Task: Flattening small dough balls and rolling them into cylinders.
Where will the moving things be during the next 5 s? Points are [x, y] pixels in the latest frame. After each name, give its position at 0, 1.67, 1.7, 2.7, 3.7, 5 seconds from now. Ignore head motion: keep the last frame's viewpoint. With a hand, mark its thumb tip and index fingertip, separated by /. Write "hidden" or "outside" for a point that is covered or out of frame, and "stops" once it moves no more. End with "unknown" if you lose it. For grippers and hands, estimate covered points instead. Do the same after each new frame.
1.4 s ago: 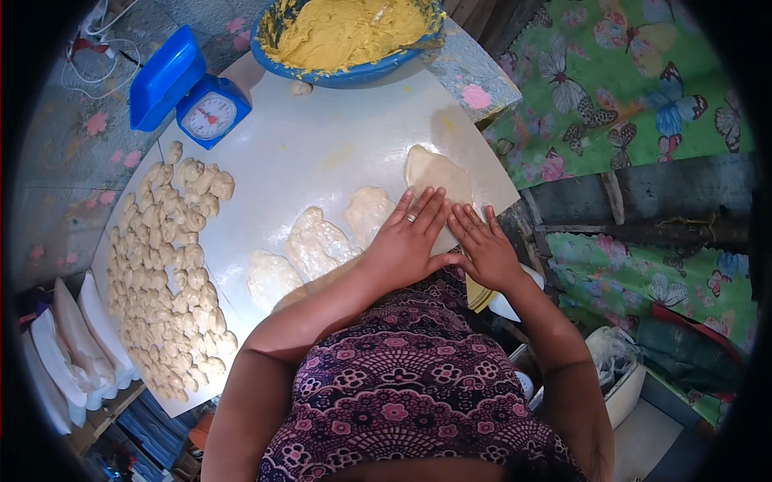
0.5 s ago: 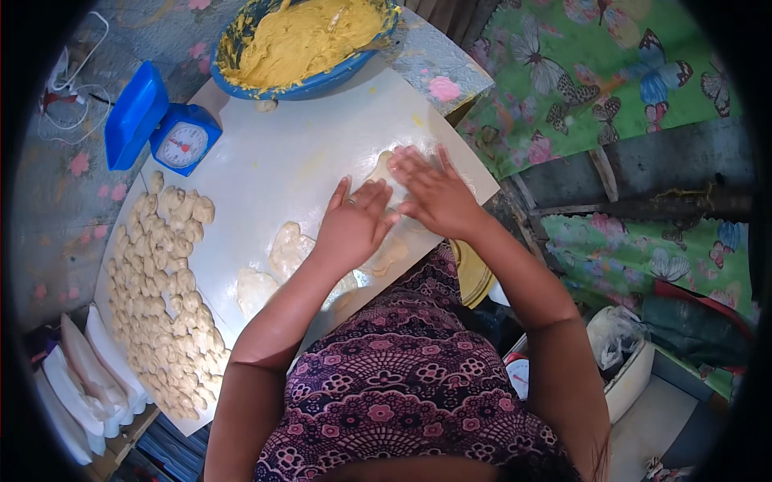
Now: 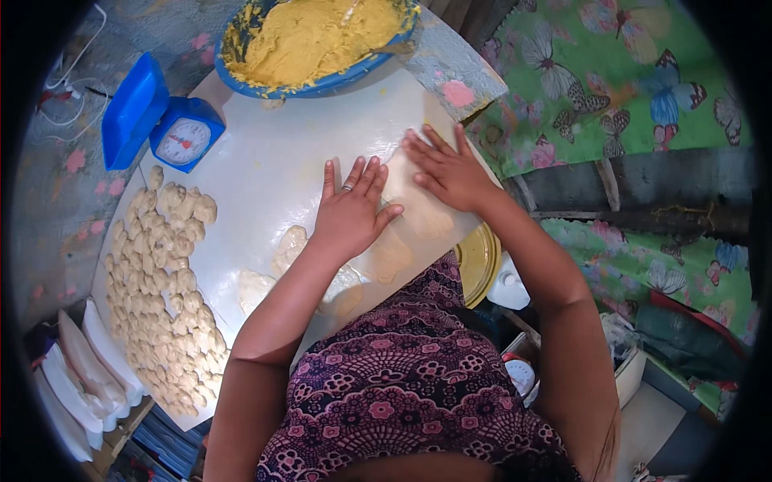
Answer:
metal spoon: [391, 49] [391, 49] [391, 49] [370, 31] [361, 68] [459, 210]
left hand: [396, 207]/[382, 164] [437, 268]/[427, 216] [439, 267]/[428, 214] [436, 258]/[426, 218] [418, 269]/[413, 235] [402, 266]/[398, 233]

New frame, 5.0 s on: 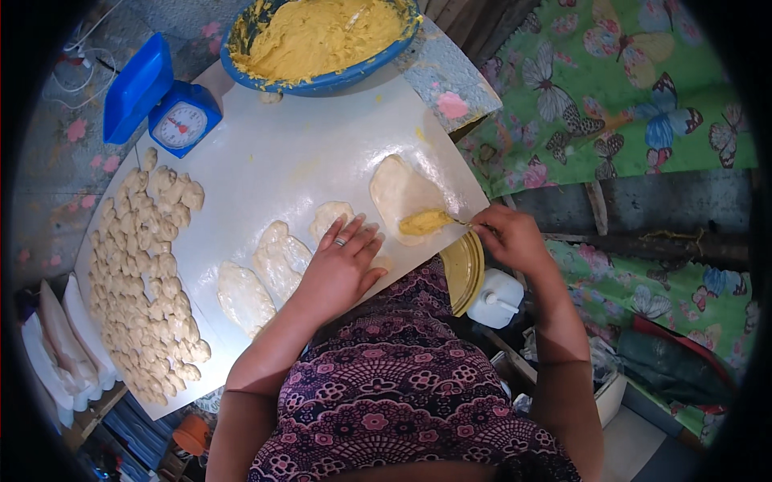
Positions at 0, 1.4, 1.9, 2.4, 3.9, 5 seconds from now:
metal spoon: [444, 221] [321, 52] [348, 119] [396, 250] [402, 258] [427, 210]
left hand: [382, 272]/[381, 239] [334, 274]/[322, 242] [323, 280]/[313, 247] [343, 296]/[347, 271] [356, 311]/[362, 287] [366, 310]/[359, 257]
right hand: [485, 228]/[484, 223] [348, 46]/[337, 42] [400, 118]/[385, 107] [439, 266]/[428, 257] [432, 272]/[428, 264] [446, 229]/[448, 226]

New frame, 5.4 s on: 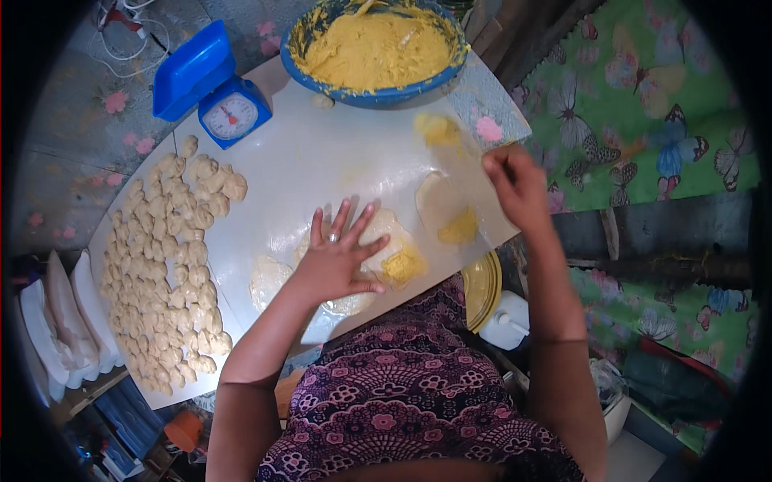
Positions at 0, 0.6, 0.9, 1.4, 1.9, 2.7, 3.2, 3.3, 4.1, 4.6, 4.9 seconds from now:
metal spoon: [456, 140] [426, 67] [387, 150] [372, 278] [378, 259] [459, 51] [440, 64] [423, 107] [396, 249] [407, 258] [386, 269]
left hand: [384, 295]/[386, 239] [376, 298]/[365, 253] [331, 297]/[311, 262] [354, 329]/[346, 283] [362, 338]/[357, 283] [355, 309]/[349, 258] [343, 329]/[324, 287] [340, 321]/[318, 284] [363, 331]/[354, 280] [348, 336]/[336, 282] [362, 339]/[351, 292]
right hand: [487, 162]/[488, 158] [458, 62]/[458, 62] [434, 157]/[432, 153] [403, 282]/[402, 277] [411, 268]/[411, 262] [488, 54]/[479, 48] [475, 72]/[472, 70] [465, 116]/[463, 114] [428, 255]/[429, 247] [441, 263]/[443, 259] [419, 272]/[420, 265]

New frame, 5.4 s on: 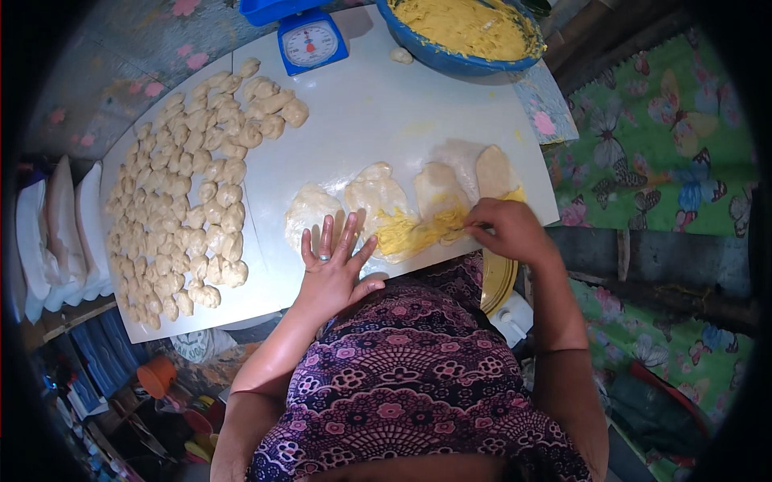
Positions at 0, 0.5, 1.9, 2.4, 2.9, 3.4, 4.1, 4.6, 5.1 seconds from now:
metal spoon: [439, 233] [356, 224] [336, 229] [365, 194] [532, 48] [491, 42] [348, 227] [356, 221] [358, 251]
left hand: [382, 285]/[373, 240] [337, 275]/[324, 223] [327, 289]/[332, 239] [310, 302]/[305, 251] [385, 233]/[369, 178] [327, 236]/[307, 204] [331, 276]/[323, 234] [323, 302]/[315, 253] [332, 313]/[319, 266]
right hand: [473, 233]/[472, 225] [389, 220]/[388, 214] [366, 224]/[367, 219] [402, 197]/[403, 190] [554, 54]/[550, 50] [529, 59]/[529, 60] [379, 232]/[381, 227] [393, 231]/[395, 226] [401, 254]/[404, 249]

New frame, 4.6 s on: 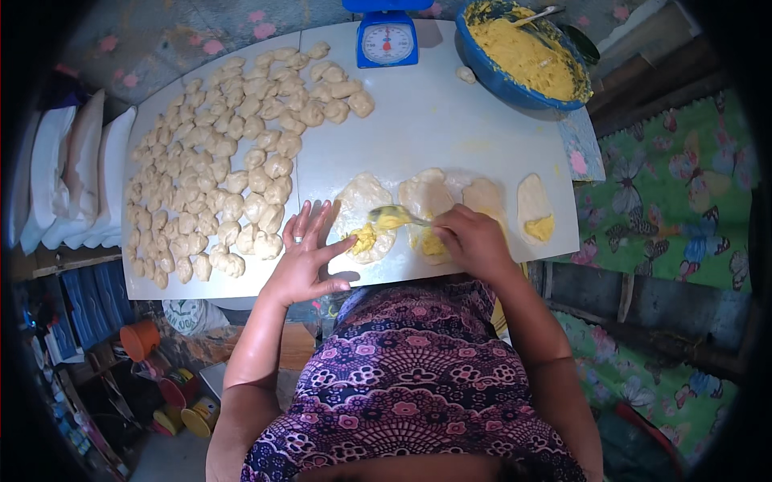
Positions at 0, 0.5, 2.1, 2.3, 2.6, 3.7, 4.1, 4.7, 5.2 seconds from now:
metal spoon: [404, 218] [399, 247] [552, 98] stops
flattened dough piece: [534, 208] [534, 208] [534, 208] [534, 208] [534, 208] [519, 213] [516, 207] [518, 203] [519, 201]
left hand: [355, 291]/[353, 243] [359, 305]/[355, 256] [450, 33]/[458, 30] [456, 82]/[446, 59] [517, 181]/[517, 159] [502, 225]/[506, 215] [498, 204]/[503, 191] [497, 201]/[508, 190] [504, 205]/[518, 196]
right hand: [436, 234]/[438, 230] [438, 258]/[441, 254] [597, 176]/[612, 161] [603, 195]/[617, 182] [573, 229]/[580, 214] [541, 238]/[542, 231] [540, 214]/[545, 210] [542, 212]/[547, 196] [534, 214]/[533, 199]

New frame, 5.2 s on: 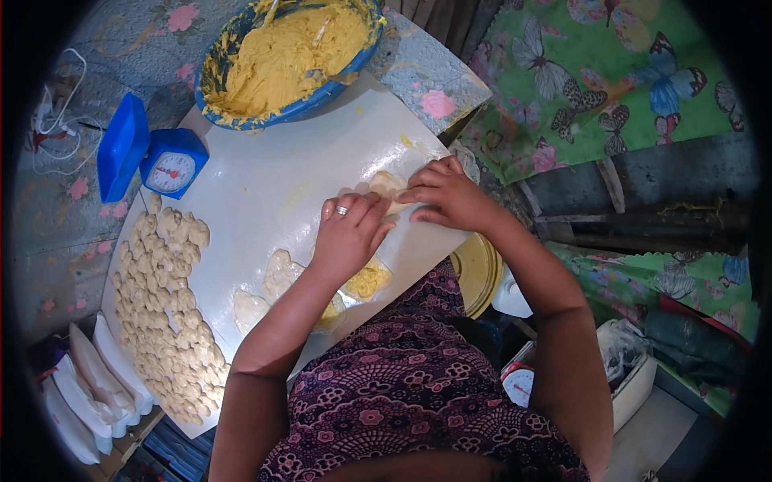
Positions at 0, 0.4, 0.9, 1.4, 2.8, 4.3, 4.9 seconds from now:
flattened dough piece: [393, 198] [386, 192] [396, 196] [397, 195] [391, 191] [382, 161] [379, 139]
left hand: [375, 220]/[381, 202] [371, 217]/[364, 176] [385, 237]/[377, 184] [382, 218]/[378, 171] [382, 231]/[367, 186] [355, 175]/[361, 154] [355, 154]/[362, 130]
right hand: [417, 203]/[405, 188] [394, 190]/[373, 151] [367, 167]/[349, 132] [396, 180]/[394, 103] [418, 214]/[403, 191] [394, 163]/[385, 149] [394, 145]/[383, 131]

